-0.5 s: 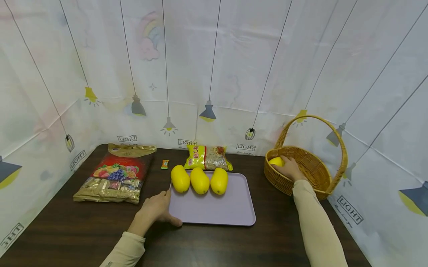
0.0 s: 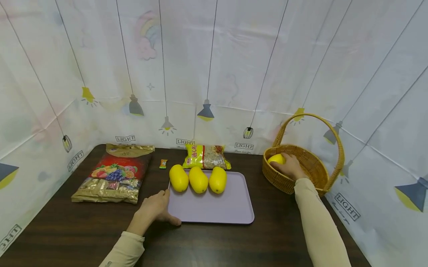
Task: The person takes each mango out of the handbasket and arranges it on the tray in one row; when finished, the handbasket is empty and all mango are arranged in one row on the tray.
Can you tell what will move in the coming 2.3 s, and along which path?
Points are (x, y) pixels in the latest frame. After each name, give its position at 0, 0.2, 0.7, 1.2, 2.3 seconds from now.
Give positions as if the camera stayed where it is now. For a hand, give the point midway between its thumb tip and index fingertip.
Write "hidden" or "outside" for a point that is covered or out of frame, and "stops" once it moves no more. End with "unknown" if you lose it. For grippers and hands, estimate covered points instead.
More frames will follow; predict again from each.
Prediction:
yellow mango: (277, 160) (279, 158) (281, 154) (268, 155) (236, 181)
right hand: (282, 157) (284, 155) (286, 151) (273, 152) (242, 178)

